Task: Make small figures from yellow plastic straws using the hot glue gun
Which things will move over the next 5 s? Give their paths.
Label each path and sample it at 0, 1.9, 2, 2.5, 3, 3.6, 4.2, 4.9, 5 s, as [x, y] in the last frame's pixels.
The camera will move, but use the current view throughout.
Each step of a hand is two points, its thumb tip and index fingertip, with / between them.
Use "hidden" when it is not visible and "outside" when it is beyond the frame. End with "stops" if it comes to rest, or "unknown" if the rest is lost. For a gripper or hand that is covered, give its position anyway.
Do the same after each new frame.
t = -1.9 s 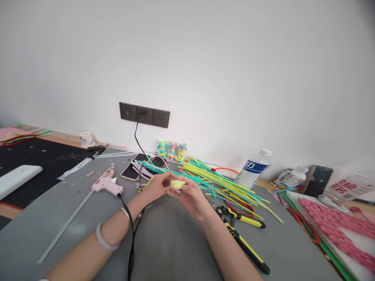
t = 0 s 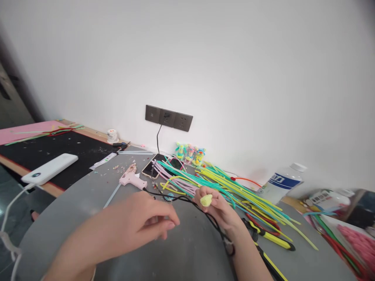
yellow pipe-cleaner figure body: [206, 201] [221, 188] [221, 188] [219, 191] [218, 195] [202, 181] [207, 175] [204, 181] [204, 182]
white charging cable: [7, 215] hidden hidden hidden [73, 157] [94, 146] [94, 146] hidden hidden
right hand: [210, 199]/[204, 201] [225, 189]/[218, 191] [226, 189]/[218, 190] [224, 191]/[216, 192] [222, 195]/[214, 196] [207, 183]/[204, 182] [211, 176]/[209, 177] [208, 182]/[207, 183] [209, 181]/[206, 183]

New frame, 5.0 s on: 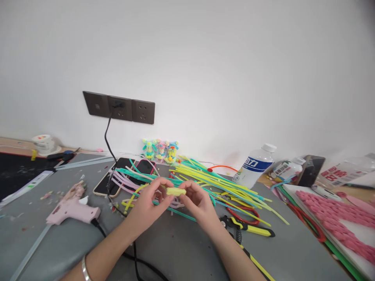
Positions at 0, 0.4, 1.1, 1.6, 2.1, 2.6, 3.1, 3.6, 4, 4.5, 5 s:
yellow pipe-cleaner figure body: [176, 191] [174, 190] [177, 194] [176, 196] [174, 191] [171, 184] [176, 192] [178, 198] [177, 198] [177, 194] [178, 198]
small yellow pipe-cleaner piece: hidden hidden hidden hidden hidden [185, 202] [190, 186] [181, 195] hidden hidden hidden
left hand: [173, 193]/[173, 190] [169, 190]/[169, 190] [172, 193]/[171, 195] [168, 195]/[169, 197] [168, 189]/[167, 190] [166, 179]/[167, 183] [173, 191]/[171, 190] [176, 197]/[176, 196] [177, 199]/[178, 198] [173, 192]/[172, 193] [176, 197]/[177, 196]
right hand: [180, 192]/[179, 191] [181, 194]/[179, 188] [181, 195]/[182, 195] [181, 197]/[181, 197] [185, 194]/[183, 179] [189, 201]/[186, 204] [191, 186]/[193, 190] [181, 194]/[185, 200] [179, 198]/[182, 202] [183, 193]/[181, 192] [181, 195]/[183, 200]

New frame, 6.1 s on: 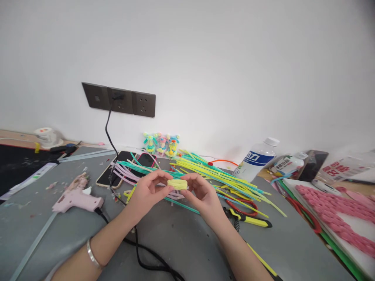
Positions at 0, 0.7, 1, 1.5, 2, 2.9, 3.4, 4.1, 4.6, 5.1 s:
yellow pipe-cleaner figure body: [178, 184] [177, 187] [176, 187] [176, 189] [177, 186] [176, 188] [171, 178] [141, 154] [155, 165] [156, 177]
pink hot glue gun with black cord: [76, 197] [76, 197] [76, 197] [76, 197] [76, 197] [76, 197] [76, 197] [76, 197] [67, 198] [97, 136]
left hand: [173, 185]/[170, 181] [172, 189]/[173, 187] [172, 189]/[174, 179] [176, 191]/[178, 185] [175, 189]/[172, 185] [176, 190]/[172, 189] [168, 178]/[166, 176] [137, 155]/[141, 157] [151, 165]/[154, 169] [161, 169]/[163, 171]
right hand: [181, 188]/[181, 180] [181, 187]/[180, 185] [175, 190]/[177, 189] [178, 192]/[175, 188] [181, 188]/[180, 182] [186, 185]/[184, 191] [187, 192]/[188, 196] [87, 254]/[86, 256] [81, 209]/[83, 181] [97, 151]/[96, 152]

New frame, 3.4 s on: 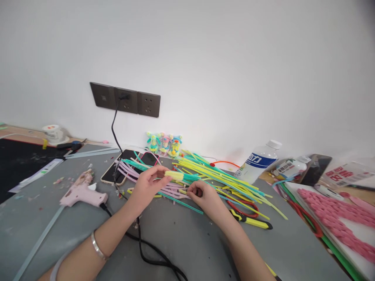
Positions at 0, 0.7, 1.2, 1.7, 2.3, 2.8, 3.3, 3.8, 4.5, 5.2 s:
yellow pipe-cleaner figure body: [174, 176] [146, 152] [159, 164] [160, 175] [162, 194] [159, 162] [157, 162] [157, 162] [155, 162] [155, 159]
pink hot glue gun with black cord: [82, 193] [82, 193] [73, 193] [104, 133] [200, 158] [199, 174] [189, 174] [189, 174] [191, 173] [194, 171]
left hand: [171, 177]/[169, 175] [142, 153]/[145, 155] [156, 163]/[157, 167] [164, 167]/[166, 170] [153, 184]/[159, 186] [157, 164]/[152, 162] [156, 165]/[154, 164] [156, 165]/[154, 164] [154, 163]/[151, 163] [153, 162]/[149, 160]
right hand: [189, 191]/[189, 195] [96, 244]/[94, 246] [87, 204]/[88, 177] [106, 148]/[104, 149] [201, 163]/[196, 175] [201, 171]/[187, 179] [190, 178]/[178, 189] [189, 179]/[179, 189] [189, 178]/[180, 187] [190, 176]/[182, 185]

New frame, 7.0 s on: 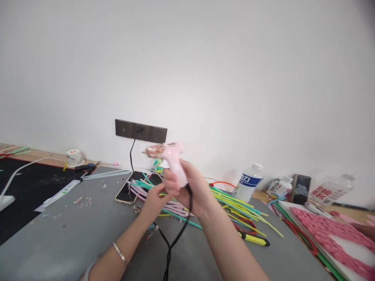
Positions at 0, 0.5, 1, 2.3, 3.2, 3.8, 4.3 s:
yellow pipe-cleaner figure body: [175, 191] [179, 198] hidden [184, 203] stops
pink hot glue gun with black cord: [170, 158] [69, 206] [90, 214] stops
small yellow pipe-cleaner piece: hidden hidden hidden [195, 196] [187, 201] [186, 201] hidden
right hand: [174, 159]/[172, 171] [61, 236]/[84, 189] [147, 194]/[146, 196] [195, 197]/[199, 203] [189, 202]/[191, 209] [187, 203]/[192, 210] [193, 197]/[193, 203]

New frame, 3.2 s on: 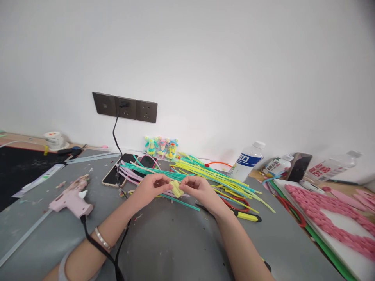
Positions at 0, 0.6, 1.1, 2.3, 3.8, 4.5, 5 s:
right hand: [178, 185]/[181, 191] [176, 186]/[181, 193] [183, 180]/[184, 186] [178, 188]/[179, 180] [177, 187]/[179, 186] [178, 190]/[179, 187] [179, 187]/[178, 182]

